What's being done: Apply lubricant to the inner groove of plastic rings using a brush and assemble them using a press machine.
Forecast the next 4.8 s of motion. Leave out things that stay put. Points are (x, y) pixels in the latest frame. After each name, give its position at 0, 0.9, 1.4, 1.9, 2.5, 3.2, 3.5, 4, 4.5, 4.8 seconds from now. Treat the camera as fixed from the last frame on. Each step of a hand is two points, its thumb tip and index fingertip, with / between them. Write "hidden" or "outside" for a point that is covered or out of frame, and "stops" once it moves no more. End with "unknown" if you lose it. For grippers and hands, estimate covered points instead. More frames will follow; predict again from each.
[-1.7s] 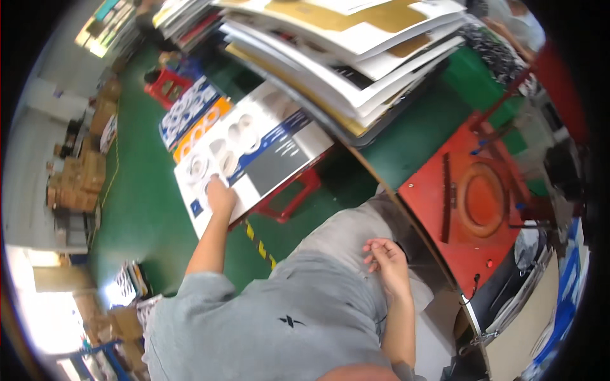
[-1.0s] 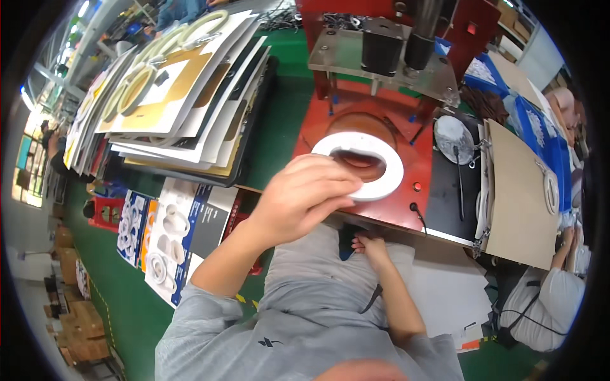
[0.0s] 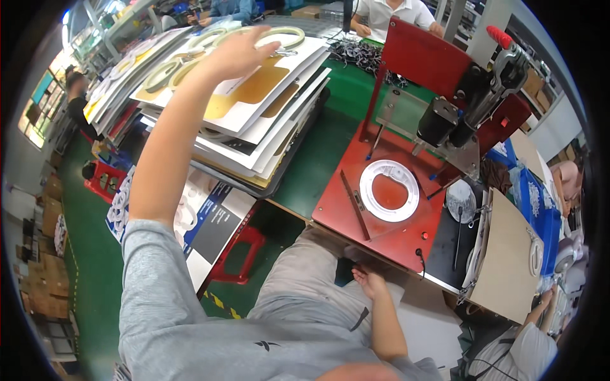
cream toothed ring with grey band: (278, 39) (315, 115) (364, 244) (396, 256) (384, 263) (367, 249) (367, 252) (357, 258) (405, 260) (421, 267)
black lubricant brush: (458, 238) (458, 238) (458, 238) (458, 238) (458, 238) (471, 215) (468, 216) (464, 234) (468, 247) (452, 260)
left hand: (277, 45)/(267, 32) (290, 82)/(309, 62) (329, 220)/(356, 201) (341, 255)/(354, 237) (344, 261)/(355, 243) (333, 244)/(342, 230) (333, 243)/(342, 230) (327, 245)/(335, 230) (367, 228)/(381, 212) (385, 236)/(403, 221)
right hand: (363, 263)/(358, 263) (350, 268)/(346, 266) (383, 237)/(373, 226) (397, 257)/(416, 229) (438, 263)/(445, 239) (469, 226)/(472, 227) (469, 224)/(471, 224) (467, 243)/(468, 242) (474, 268)/(466, 258) (464, 282)/(464, 270)

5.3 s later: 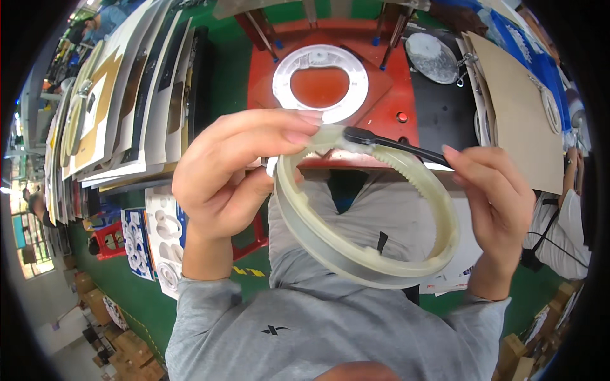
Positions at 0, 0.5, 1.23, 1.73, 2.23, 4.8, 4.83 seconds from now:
cream toothed ring with grey band: (366, 206) (409, 227) (331, 174) (329, 91) (320, 58) (321, 63) (317, 63)
black lubricant brush: (410, 150) (455, 243) (451, 95) (447, 102) stops
left hand: (287, 166)/(298, 135) (351, 218)/(382, 208) (258, 163)/(260, 138) (295, 98)/(281, 95) (301, 77)/(289, 83) (331, 89)/(325, 66) (326, 91)/(321, 67)
right hand: (461, 175)/(455, 151) (481, 238)/(476, 219) (454, 115)/(458, 102) (325, 133)/(327, 106) (329, 94)/(334, 83) unknown

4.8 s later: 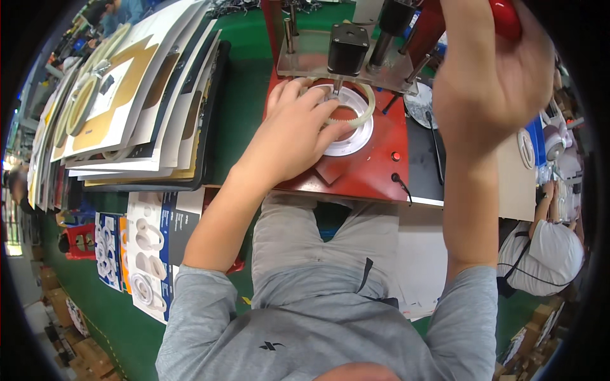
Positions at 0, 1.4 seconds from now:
left hand: (340, 127)/(338, 105) (247, 112)/(246, 92)
right hand: (451, 16)/outside (285, 260)/(278, 181)

